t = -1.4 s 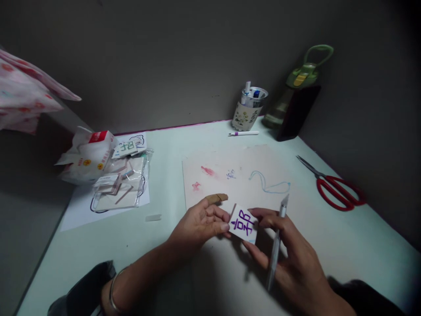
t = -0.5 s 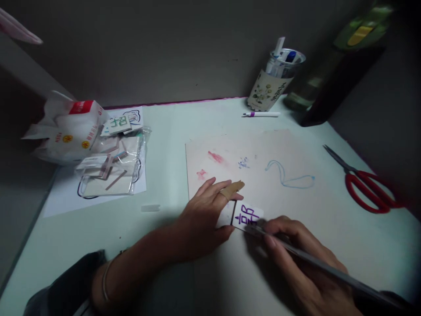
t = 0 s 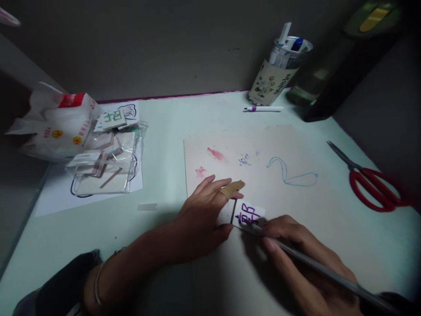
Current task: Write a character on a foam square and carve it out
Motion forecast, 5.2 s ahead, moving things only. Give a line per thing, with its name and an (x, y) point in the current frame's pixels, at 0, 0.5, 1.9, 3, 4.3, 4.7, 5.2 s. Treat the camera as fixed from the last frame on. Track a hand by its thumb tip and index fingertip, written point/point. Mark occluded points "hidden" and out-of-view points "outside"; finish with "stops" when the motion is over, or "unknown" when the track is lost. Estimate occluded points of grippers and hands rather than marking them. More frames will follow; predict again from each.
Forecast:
silver craft knife: (319, 268) (316, 269) (315, 276) (322, 281) (322, 252) (318, 257) (317, 258)
left hand: (229, 225)/(246, 187) (229, 224)/(247, 189) (227, 222)/(243, 188) (226, 222)/(244, 197) (230, 232)/(240, 186) (233, 234)/(240, 185) (233, 237)/(240, 185)
right hand: (268, 240)/(260, 240) (265, 236)/(264, 243) (263, 236)/(263, 247) (265, 243)/(266, 254) (265, 222)/(265, 228) (261, 223)/(261, 232) (258, 222)/(258, 230)

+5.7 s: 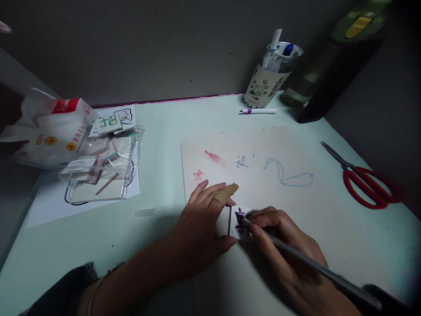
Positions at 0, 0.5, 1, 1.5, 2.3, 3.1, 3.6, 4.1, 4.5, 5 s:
silver craft knife: (309, 262) (308, 268) (310, 269) (344, 238) (322, 236) (320, 238) (320, 239) stops
left hand: (231, 238)/(237, 188) (232, 238)/(237, 188) (237, 238)/(239, 188) (236, 232)/(235, 182) (231, 232)/(239, 189) (235, 231)/(237, 189) stops
right hand: (254, 227)/(254, 236) (254, 229)/(254, 239) (256, 232)/(257, 242) (278, 216)/(273, 217) (262, 212)/(266, 221) (265, 213)/(268, 224) (264, 215)/(267, 224) (266, 217)/(269, 226) stops

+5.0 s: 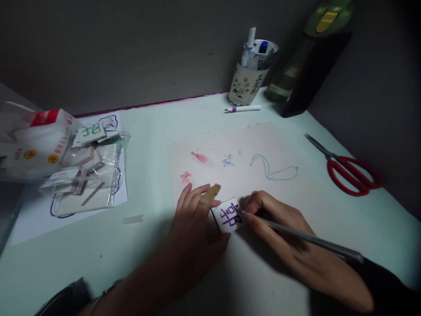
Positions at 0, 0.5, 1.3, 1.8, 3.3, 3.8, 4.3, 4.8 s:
white foam square with purple character: (228, 215) (228, 215) (229, 215) (229, 215) (233, 220) (236, 224) (238, 222) (243, 236)
silver craft knife: (299, 233) (300, 235) (302, 237) (304, 238) (302, 228) (304, 228) (333, 227) (348, 261)
left hand: (221, 228)/(220, 189) (221, 227)/(220, 188) (221, 227)/(220, 188) (222, 227)/(220, 188) (228, 242)/(226, 195) (225, 233)/(230, 206) (245, 249)/(228, 203) (233, 241)/(243, 190)
right hand: (249, 216)/(251, 224) (250, 218)/(254, 226) (252, 219)/(256, 229) (251, 219)/(256, 230) (252, 214)/(259, 226) (254, 217)/(259, 228) (268, 209)/(269, 225) (276, 230)/(275, 238)

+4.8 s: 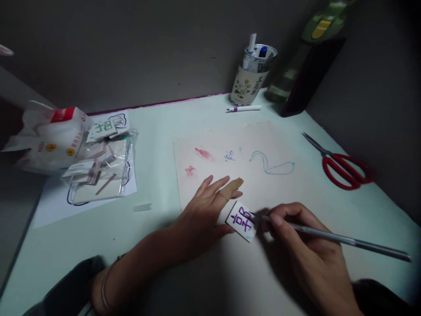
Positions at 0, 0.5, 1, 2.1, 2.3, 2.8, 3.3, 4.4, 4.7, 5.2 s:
white foam square with purple character: (242, 221) (243, 213) stops
silver craft knife: (331, 236) (321, 256) (309, 257) (304, 259) (303, 259) (303, 260) (304, 262) (305, 264) (305, 264) (303, 239)
left hand: (233, 227)/(243, 181) (230, 223)/(238, 183) (229, 220)/(237, 184) (229, 220)/(236, 184) stops
right hand: (272, 214)/(271, 222) (259, 224)/(260, 230) (253, 228)/(253, 230) (251, 223)/(252, 232) (251, 223)/(254, 232) (252, 225)/(254, 235) (252, 228)/(254, 238) (251, 229)/(254, 240) (252, 230)/(256, 243) (258, 221)/(260, 234)

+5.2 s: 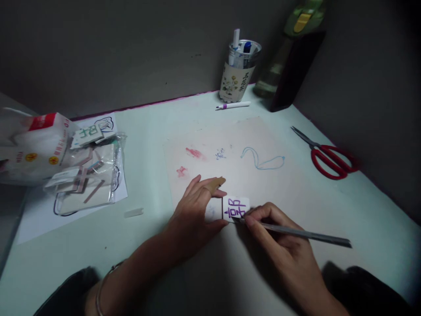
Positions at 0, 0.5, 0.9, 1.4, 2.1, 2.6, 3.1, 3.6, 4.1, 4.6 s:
silver craft knife: (292, 232) (293, 235) (294, 232) (301, 239) (288, 252) (284, 252) (283, 257) (284, 258) (286, 260) (288, 260)
left hand: (225, 219)/(227, 183) (225, 213)/(223, 178) (224, 212)/(220, 176) (223, 213)/(220, 177) (226, 217)/(221, 180) stops
right hand: (249, 217)/(252, 231) (246, 213)/(248, 227) (247, 212)/(250, 224) (251, 214)/(252, 220) (241, 221)/(242, 224) (241, 219)/(240, 224) (239, 221)/(239, 231) (238, 224)/(241, 233) (240, 227)/(242, 234) (242, 229)/(243, 236)

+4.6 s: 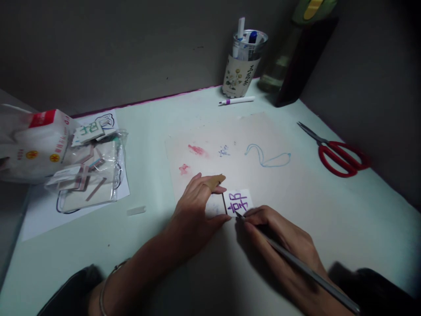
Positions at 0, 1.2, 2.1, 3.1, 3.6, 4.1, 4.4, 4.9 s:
silver craft knife: (297, 261) (298, 237) (301, 242) (300, 243) (297, 241) (296, 236) (297, 236) (299, 243)
right hand: (248, 229)/(248, 235) (249, 213)/(253, 223) stops

